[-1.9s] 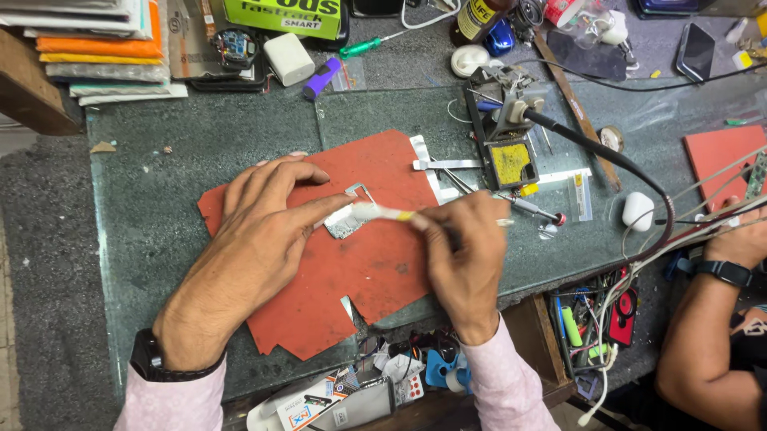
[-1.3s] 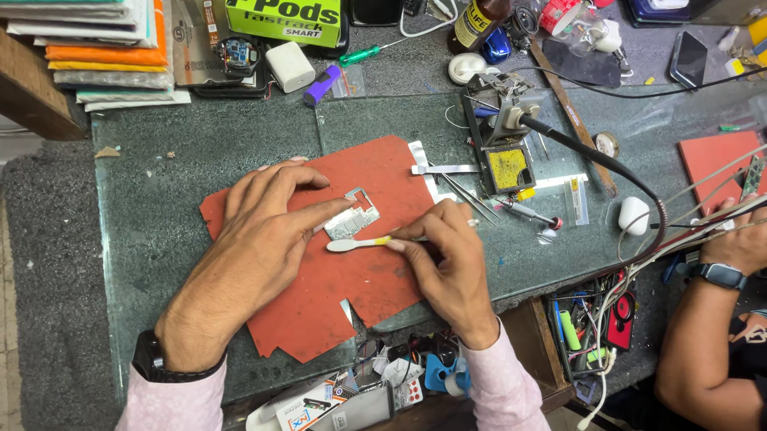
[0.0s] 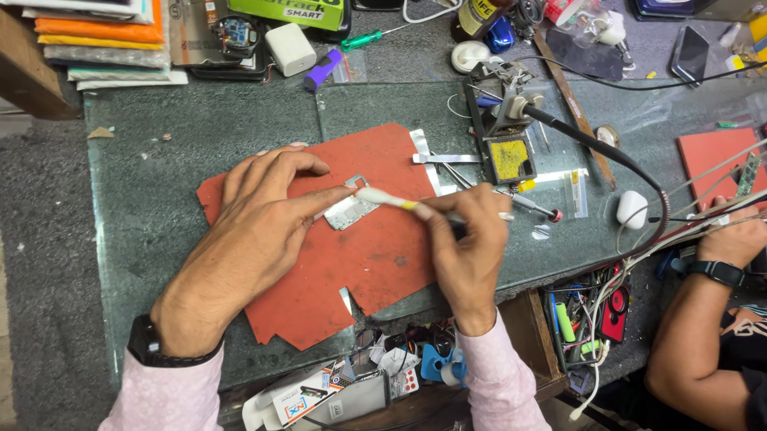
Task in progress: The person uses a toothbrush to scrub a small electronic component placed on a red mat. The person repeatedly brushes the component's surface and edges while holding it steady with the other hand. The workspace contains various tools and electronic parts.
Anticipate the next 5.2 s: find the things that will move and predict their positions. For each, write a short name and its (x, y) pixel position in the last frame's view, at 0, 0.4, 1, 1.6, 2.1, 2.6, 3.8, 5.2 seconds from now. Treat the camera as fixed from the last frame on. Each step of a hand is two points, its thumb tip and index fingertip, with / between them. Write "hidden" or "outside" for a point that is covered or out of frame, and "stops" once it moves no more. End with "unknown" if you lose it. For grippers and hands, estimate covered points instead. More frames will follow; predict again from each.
white toothbrush with yellow band: (423, 208) (399, 222) (420, 209) (404, 219) (414, 214) (400, 222) (406, 211) (399, 219)
left hand: (294, 217)/(355, 189) (302, 218)/(355, 189) (300, 219)/(352, 190) (300, 219)/(355, 189) (299, 221)/(354, 189) (298, 224)/(353, 192) (304, 219)/(342, 179) (298, 218)/(343, 179)
right hand: (425, 207)/(428, 206) (399, 225)/(406, 222) (420, 208)/(425, 207) (408, 222)/(411, 218) (414, 217)/(418, 212) (404, 225)/(406, 220) (411, 216)/(407, 208) (407, 222)/(402, 216)

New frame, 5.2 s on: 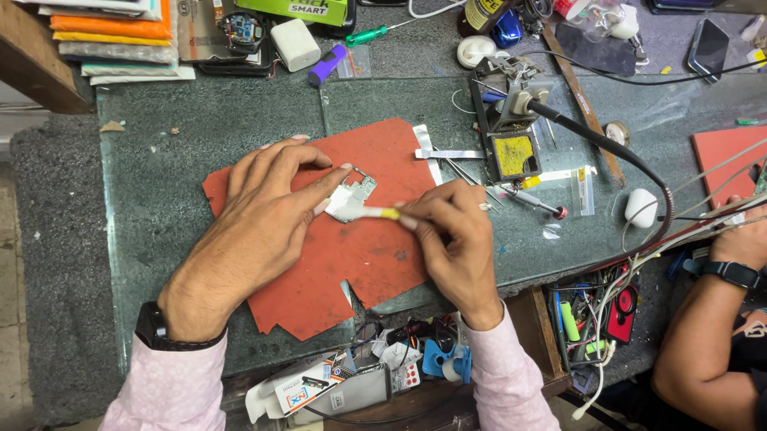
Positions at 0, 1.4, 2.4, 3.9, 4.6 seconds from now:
white toothbrush with yellow band: (403, 213) (423, 199) (415, 205) stops
right hand: (411, 217)/(405, 210) (430, 207)/(425, 197) (418, 210)/(414, 199) (419, 205)/(420, 194) (424, 210)/(417, 193)

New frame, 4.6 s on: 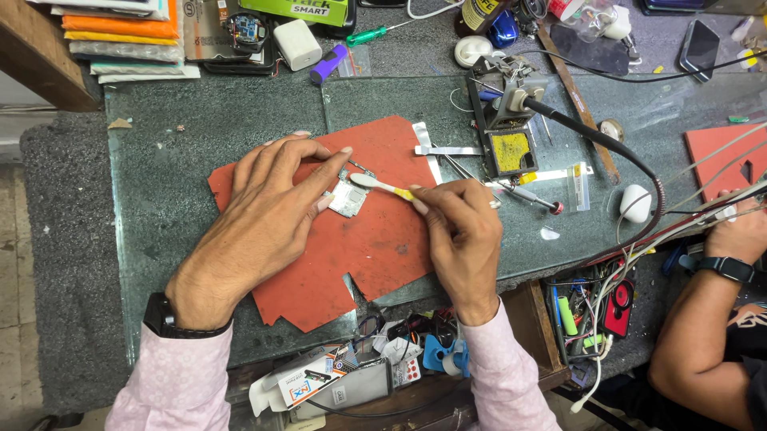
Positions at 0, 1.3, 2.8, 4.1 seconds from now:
white toothbrush with yellow band: (417, 198) (374, 212) (370, 213) (394, 258)
left hand: (310, 205)/(342, 156) (350, 230)/(336, 168) (350, 229)/(336, 169) (351, 229)/(340, 173)
right hand: (422, 204)/(416, 187) (381, 242)/(376, 205) (379, 244)/(370, 208) (403, 291)/(394, 251)

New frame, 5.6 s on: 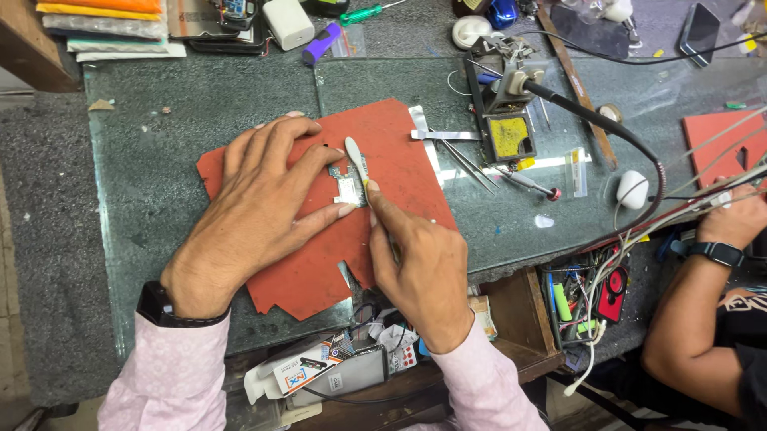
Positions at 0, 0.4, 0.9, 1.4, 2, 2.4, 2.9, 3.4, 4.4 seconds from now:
white toothbrush with yellow band: (370, 193) (375, 217) (373, 224) (380, 243) (380, 228) (385, 240) (379, 227) (373, 216) (371, 195)
right hand: (378, 222)/(369, 186) (384, 246)/(377, 207) (383, 255)/(375, 217) (388, 271)/(381, 235) (389, 256)/(381, 218) (395, 274)/(388, 232) (389, 262)/(383, 221) (382, 251)/(374, 206) (380, 224)/(373, 189)

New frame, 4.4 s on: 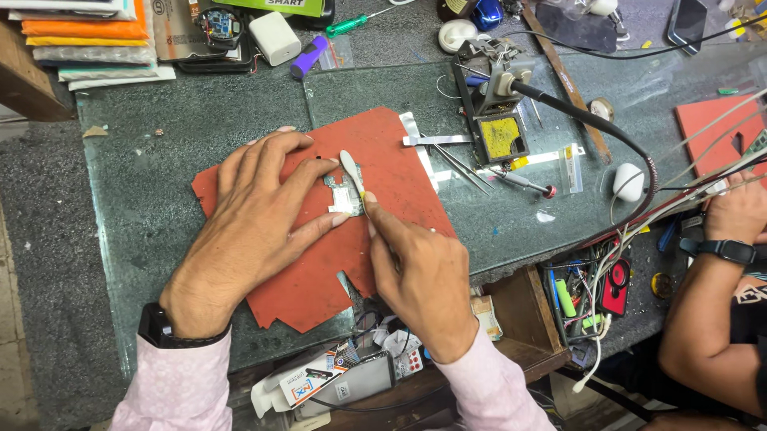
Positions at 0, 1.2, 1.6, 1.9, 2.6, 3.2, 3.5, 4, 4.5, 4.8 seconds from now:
white toothbrush with yellow band: (367, 204) (369, 222) (370, 201) (381, 254) (374, 226) (370, 205) (378, 252) (371, 247) (363, 228) (360, 211)
right hand: (376, 232)/(368, 197) (381, 256)/(372, 215) (381, 229)/(371, 194) (391, 286)/(382, 248) (383, 256)/(375, 216) (379, 237)/(371, 199) (386, 286)/(377, 247) (383, 283)/(372, 241) (374, 264)/(364, 223) (371, 245)/(361, 206)

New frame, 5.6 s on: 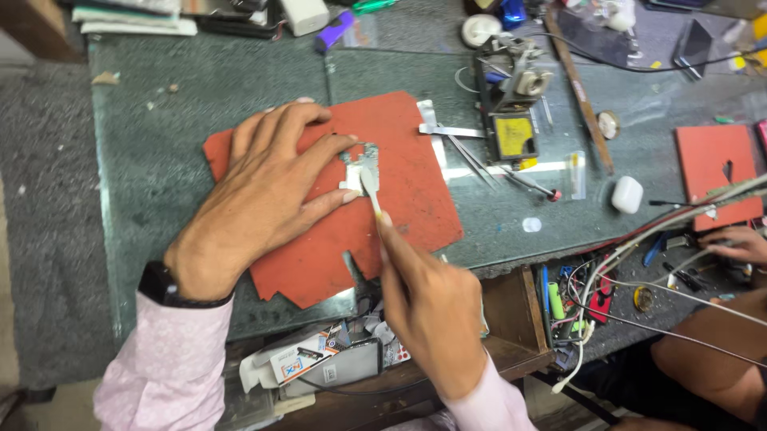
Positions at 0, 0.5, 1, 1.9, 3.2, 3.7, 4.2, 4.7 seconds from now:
white toothbrush with yellow band: (381, 223) (380, 205) (382, 191) (381, 178) (379, 236) (379, 231) (378, 222) (380, 204)
right hand: (389, 256)/(381, 215) (389, 243)/(385, 199) (392, 229)/(383, 184) (389, 211)/(383, 172) (387, 273)/(382, 233) (389, 267)/(380, 224) (389, 258)/(382, 216) (390, 244)/(383, 197)

